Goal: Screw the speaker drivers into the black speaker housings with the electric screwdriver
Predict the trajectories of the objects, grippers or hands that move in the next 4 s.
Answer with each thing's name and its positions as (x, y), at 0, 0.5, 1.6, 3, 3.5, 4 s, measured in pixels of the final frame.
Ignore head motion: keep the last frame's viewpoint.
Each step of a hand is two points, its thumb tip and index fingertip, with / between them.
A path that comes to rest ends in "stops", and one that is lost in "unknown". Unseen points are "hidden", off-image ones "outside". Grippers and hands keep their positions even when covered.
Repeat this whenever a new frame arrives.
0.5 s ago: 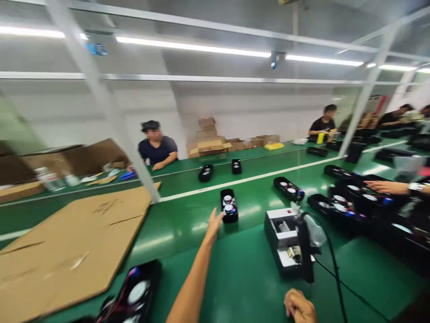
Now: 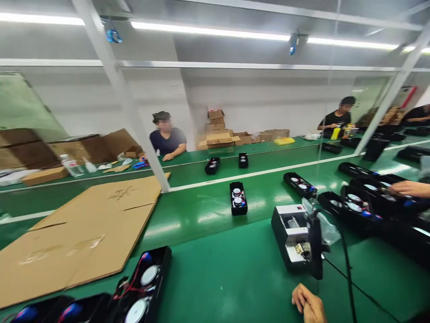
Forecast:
black speaker housing: (144, 287) (221, 287) (250, 305) hidden hidden (247, 280)
right hand: (297, 291)/(300, 308) (251, 313)/(255, 278) outside unknown

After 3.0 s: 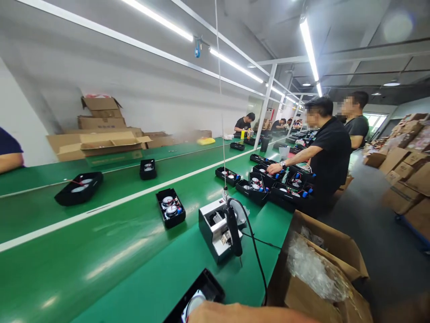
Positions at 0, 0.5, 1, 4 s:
black electric screwdriver: (234, 231) (234, 231) (234, 231) (215, 289)

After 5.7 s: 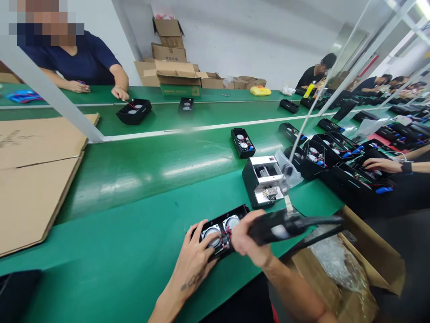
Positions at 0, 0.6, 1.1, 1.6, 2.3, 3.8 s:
black electric screwdriver: (270, 228) (290, 215) (291, 213) (313, 200) (299, 210) (301, 224)
black speaker housing: (222, 231) (219, 230) (225, 224) (230, 226) (224, 234) (229, 235)
left hand: (216, 251)/(216, 250) (233, 247)/(229, 239) (232, 242)/(229, 240) (233, 241)/(230, 239) (235, 240)/(229, 242) (219, 236)/(219, 230)
right hand: (250, 226)/(255, 218) (271, 212)/(278, 205) (272, 211)/(278, 205) (291, 192)/(298, 190) (273, 211)/(276, 201) (275, 219)/(281, 213)

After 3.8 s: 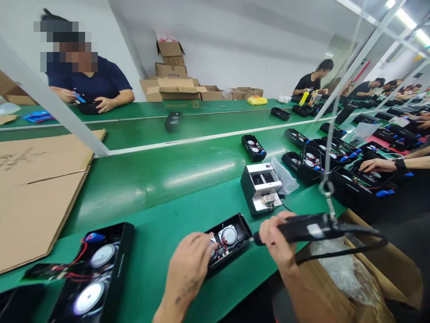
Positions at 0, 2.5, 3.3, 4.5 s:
black electric screwdriver: (296, 230) (276, 194) stops
black speaker housing: (222, 244) (212, 159) stops
black speaker housing: (96, 274) (218, 257) (219, 250) (217, 252)
left hand: (216, 246)/(217, 240) (183, 280)/(179, 272) (190, 268)/(190, 265) (214, 278)/(215, 267)
right hand: (269, 226)/(275, 219) (246, 254)/(236, 219) (221, 286)/(213, 293) (228, 276)/(219, 275)

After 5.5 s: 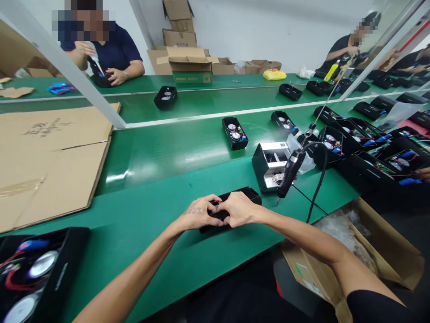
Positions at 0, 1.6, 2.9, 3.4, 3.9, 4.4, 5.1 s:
black electric screwdriver: (290, 172) (295, 179) (245, 219) (301, 181) (295, 188) (289, 197) (273, 210)
left hand: (222, 223)/(215, 222) (226, 223)/(225, 225) (225, 224)/(234, 214) (221, 224)/(219, 226) (240, 222)/(236, 214) (237, 221)/(236, 221) (239, 222)/(238, 219)
right hand: (225, 221)/(216, 214) (276, 181)/(281, 173) (219, 224)/(224, 225) (266, 182)/(274, 170) unknown

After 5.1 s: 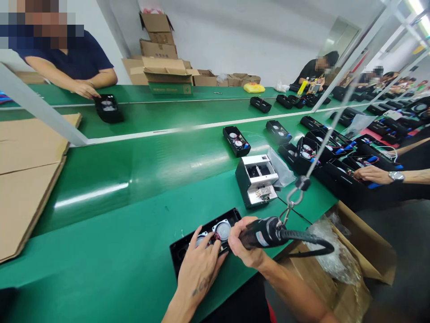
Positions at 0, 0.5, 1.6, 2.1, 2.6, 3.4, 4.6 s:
black electric screwdriver: (259, 234) hidden (271, 193) stops
black speaker housing: (207, 242) (208, 249) hidden (180, 154) stops
black speaker housing: outside outside hidden hidden outside (202, 266) (199, 260)
left hand: (223, 249)/(223, 246) (212, 243)/(210, 238) unknown

